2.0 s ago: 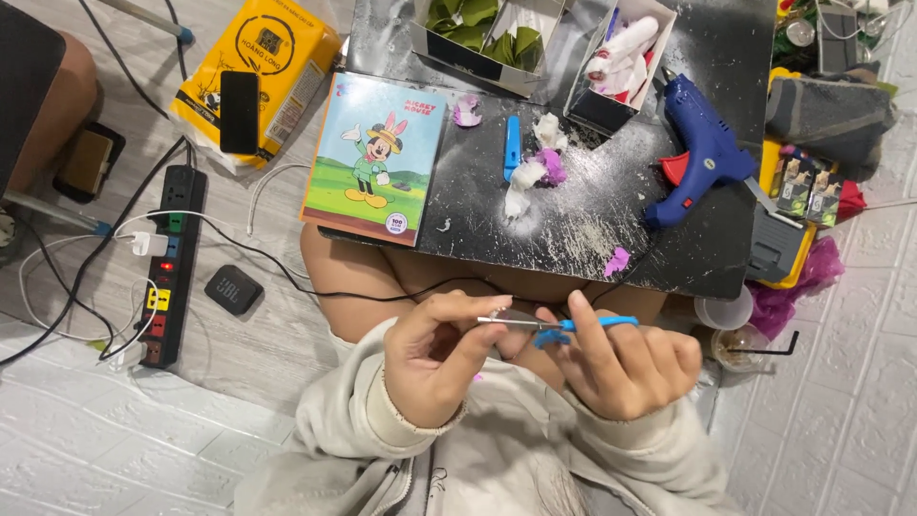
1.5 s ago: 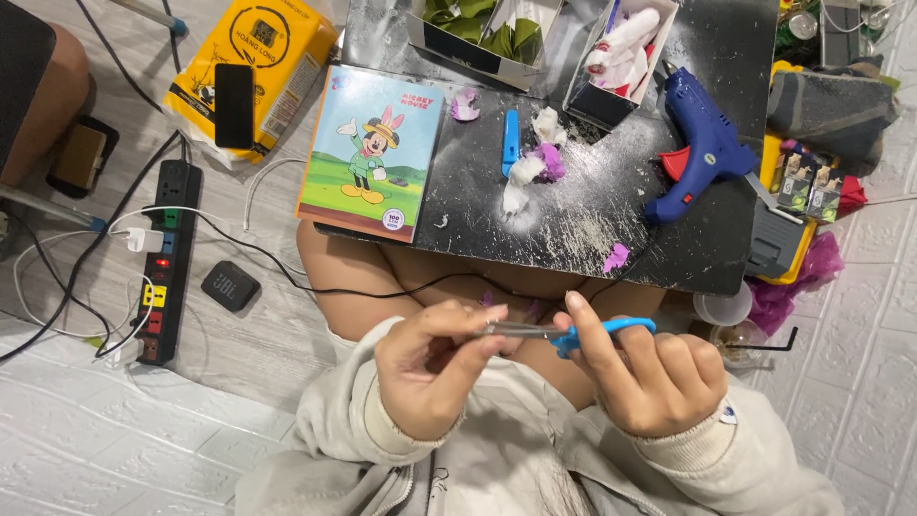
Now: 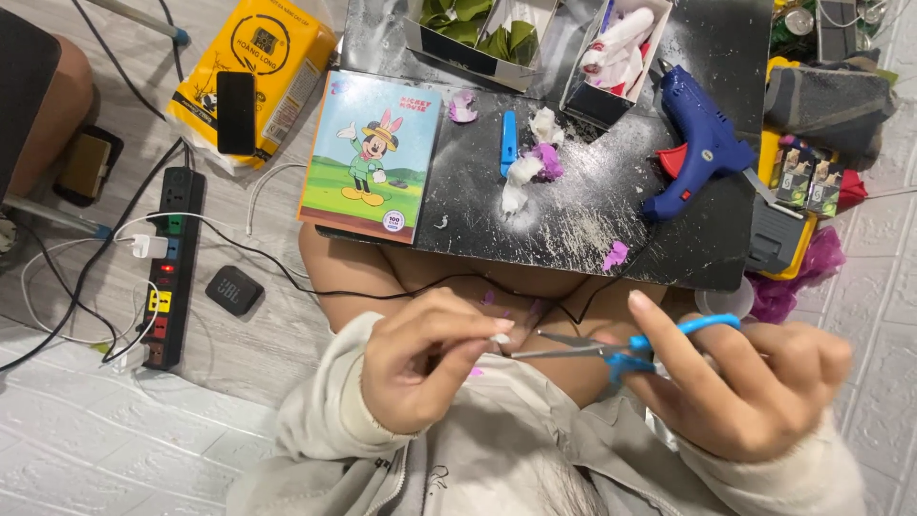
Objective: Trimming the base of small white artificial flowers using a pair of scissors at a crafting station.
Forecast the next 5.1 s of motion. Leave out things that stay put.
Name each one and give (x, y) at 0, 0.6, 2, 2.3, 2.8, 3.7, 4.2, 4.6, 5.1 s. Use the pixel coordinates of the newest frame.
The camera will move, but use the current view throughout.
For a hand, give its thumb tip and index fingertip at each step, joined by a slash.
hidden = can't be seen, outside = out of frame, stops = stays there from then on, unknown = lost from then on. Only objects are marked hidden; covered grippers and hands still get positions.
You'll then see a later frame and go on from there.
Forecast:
blue-handled scissors: (625, 351) (655, 372) (663, 390) (663, 392) (659, 393) (648, 376) (645, 374) (640, 371) (640, 362)
white flower on green stem: (500, 338) (332, 313) (301, 302) (302, 300) (304, 304) (337, 296) (328, 283) (337, 284) (351, 275)
left hand: (482, 344)/(499, 324) (492, 335)/(524, 319) (497, 356)/(520, 340) (494, 360)/(518, 345) (496, 361)/(516, 346) (493, 355)/(513, 334) (487, 356)/(516, 323) (488, 358)/(515, 328) (486, 345)/(508, 322)
right hand: (613, 332)/(638, 294) (685, 367)/(664, 322) (724, 393)/(675, 346) (715, 399)/(675, 345) (730, 381)/(670, 341) (717, 369)/(665, 324) (712, 358)/(658, 321) (713, 358)/(651, 314) (706, 350)/(656, 308)

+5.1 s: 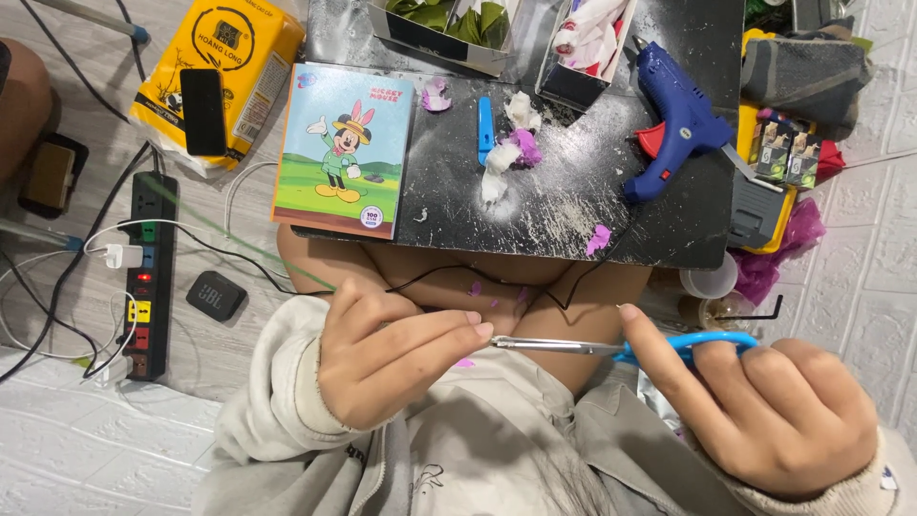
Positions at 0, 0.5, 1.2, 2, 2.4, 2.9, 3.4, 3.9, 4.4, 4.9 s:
blue-handled scissors: (623, 351) (614, 338) (606, 279) (557, 293) (521, 309) (495, 335) (532, 321) (506, 360) (500, 342) (506, 335)
white flower on green stem: hidden hidden hidden (412, 216) (373, 273) (390, 454) (366, 288) (235, 450) (279, 470) (231, 435)
left hand: (463, 344)/(484, 319) (468, 316)/(483, 305) outside (441, 271)/(452, 218) (403, 290)/(420, 286) (443, 365)/(449, 360) (388, 301)/(413, 302) (395, 395)/(396, 380) (406, 396)/(406, 385) (397, 386)/(401, 366)
right hand: (688, 336)/(637, 295) (670, 318)/(629, 284) (621, 297)/(612, 255) (565, 307)/(557, 265) (534, 315)/(517, 279) (491, 349)/(487, 304) (543, 296)/(517, 287) (495, 355)/(505, 301) (481, 334)/(502, 294) (498, 332)/(504, 287)

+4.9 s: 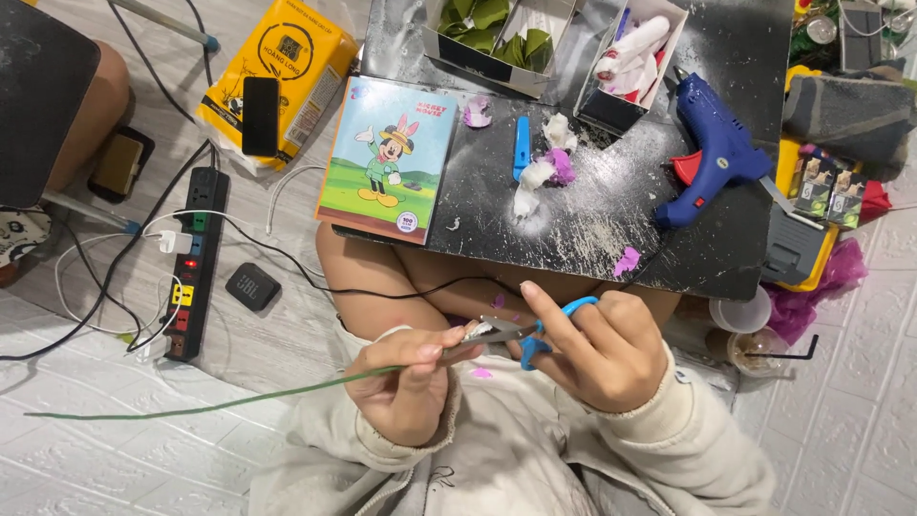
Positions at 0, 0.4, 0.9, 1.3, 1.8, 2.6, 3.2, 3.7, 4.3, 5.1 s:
blue-handled scissors: (530, 333) (535, 330) (542, 326) (559, 335) (558, 349) (560, 348) (555, 348) (555, 344) (559, 349) (545, 350)
white flower on green stem: (279, 393) (279, 381) (288, 318) (270, 317) (274, 311) (267, 332) (265, 328) (262, 327) (260, 326) (263, 316)
left hand: (426, 367)/(431, 349) (419, 361)/(427, 346) (407, 335)/(420, 323) (412, 339)/(420, 326) (415, 341)/(424, 330) (414, 343)/(419, 332) (406, 342)/(411, 329) (411, 339)/(414, 329) (411, 341)/(416, 330) (404, 344)/(409, 334)
right hand: (522, 330)/(530, 286) (533, 330)/(533, 283) (560, 306)/(541, 275) (579, 328)/(560, 285) (594, 328)/(564, 292) (560, 343)/(569, 291) (561, 340)/(564, 290) (561, 336)/(566, 288) (551, 344)/(572, 290) (548, 345)/(555, 292)

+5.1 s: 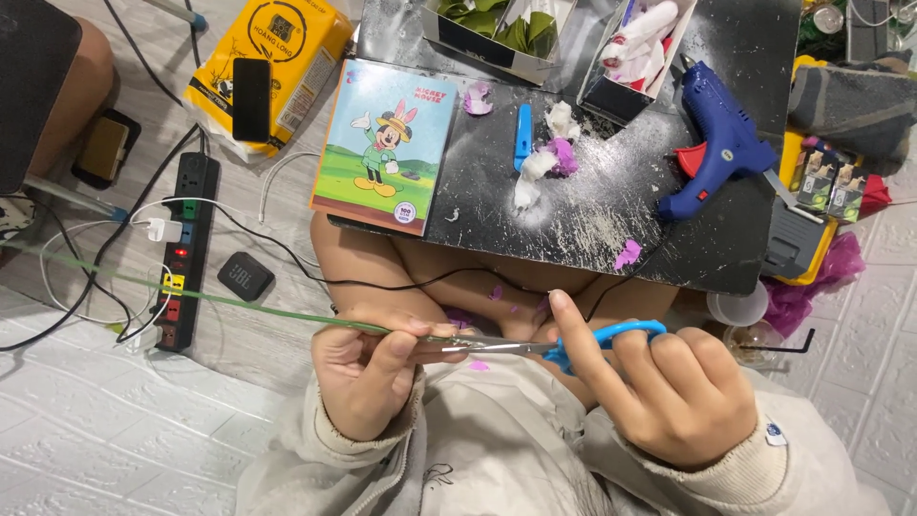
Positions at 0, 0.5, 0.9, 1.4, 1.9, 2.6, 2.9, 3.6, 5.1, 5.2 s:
blue-handled scissors: (553, 348) (553, 346) (551, 344) (555, 348) (556, 344) (559, 345) (559, 347) (560, 351) (615, 315) (604, 319)
white flower on green stem: (258, 308) (258, 294) (259, 300) (266, 303) (267, 312) (286, 292) (281, 292) (293, 261) (324, 416) (327, 415)
left hand: (406, 339)/(411, 329) (404, 333)/(417, 321) (409, 328)/(420, 315) (412, 332)/(421, 318) (416, 331)/(420, 318) (414, 326)/(421, 316) (418, 332)/(423, 322) (413, 324)/(421, 313) (415, 367)/(410, 356) (419, 364)/(414, 355)
right hand: (556, 344)/(566, 289) (539, 339)/(568, 282) (535, 338)/(565, 284) (533, 346)/(573, 285) (533, 341)/(574, 283) (586, 333)/(575, 287) (585, 338)/(572, 291) (601, 339)/(572, 299) (592, 333)/(605, 286) (590, 337)/(604, 278)

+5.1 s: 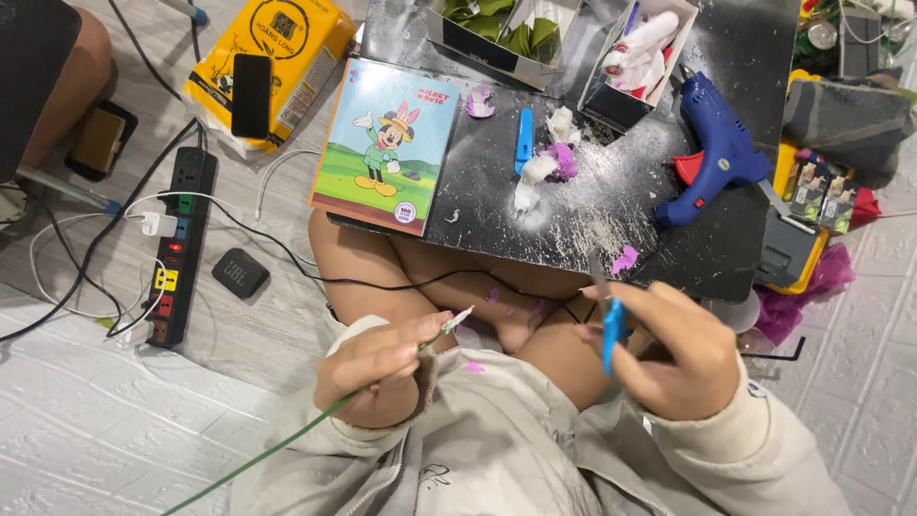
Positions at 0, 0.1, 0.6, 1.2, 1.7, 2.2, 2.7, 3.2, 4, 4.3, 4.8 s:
blue-handled scissors: (612, 315) (601, 319) (517, 347) (510, 333) (577, 344) (518, 354) (500, 373) (503, 366) (539, 340) (466, 311) (458, 324)
white flower on green stem: (322, 417) (326, 416) (343, 433) (352, 419) (357, 413) (348, 419) (305, 412) (315, 390) hidden hidden hidden
left hand: (413, 368)/(409, 356) (418, 365)/(414, 356) (439, 388)/(433, 383) (441, 363)/(437, 360) (443, 367)/(430, 361) (451, 369)/(452, 367) (440, 363)/(430, 357) (458, 339)/(450, 325) (449, 292)/(443, 261) (265, 251)/(269, 232) (401, 267)/(376, 264)
right hand: (589, 334)/(601, 287) (587, 338)/(601, 279) (483, 372)/(513, 302) (481, 356)/(514, 293) (537, 346)/(566, 285) (488, 355)/(512, 306) (469, 401)/(482, 341) (473, 386)/(488, 327) (511, 341)/(520, 298) (460, 322)/(468, 293) (453, 334)/(458, 318)

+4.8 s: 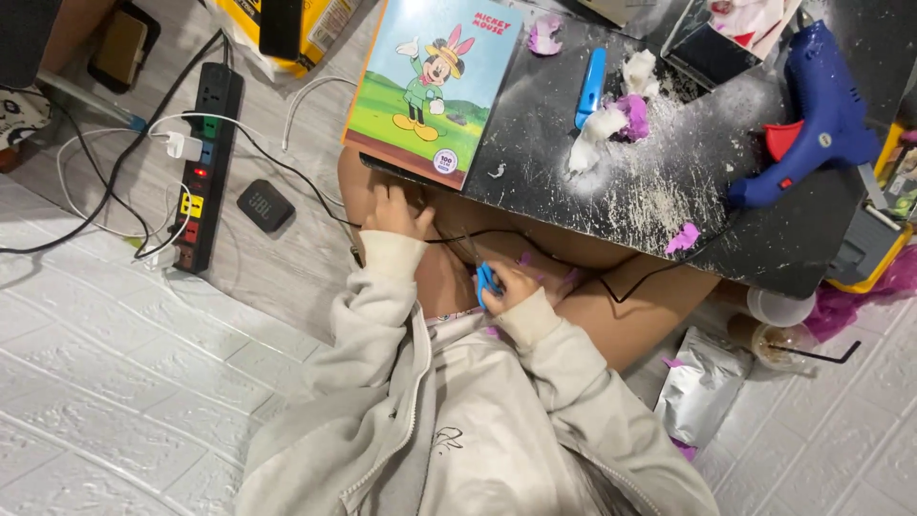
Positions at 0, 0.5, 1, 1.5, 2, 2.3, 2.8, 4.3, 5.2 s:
blue-handled scissors: (484, 275) (514, 272) (560, 357) (560, 356) (566, 351) (564, 350) (566, 349) (566, 356) (581, 378)
small white flower bud: hidden (461, 211) (491, 322) (538, 333) (542, 326) (540, 321) (544, 319) (542, 299) (537, 312)
left hand: (429, 210)/(403, 204) (463, 223)/(470, 221) (506, 342)/(504, 317) (541, 337)/(534, 328) (535, 336)/(530, 328) (530, 336)/(527, 321) (533, 339)/(532, 325) (528, 315)/(534, 295) (527, 310)/(527, 339)
right hand: (478, 285)/(485, 269) (505, 289)/(514, 261) (523, 376)/(554, 313) (527, 376)/(559, 318) (553, 363)/(562, 318) (554, 364)/(561, 317) (546, 359)/(560, 317) (539, 397)/(547, 349) (631, 391)/(599, 427)

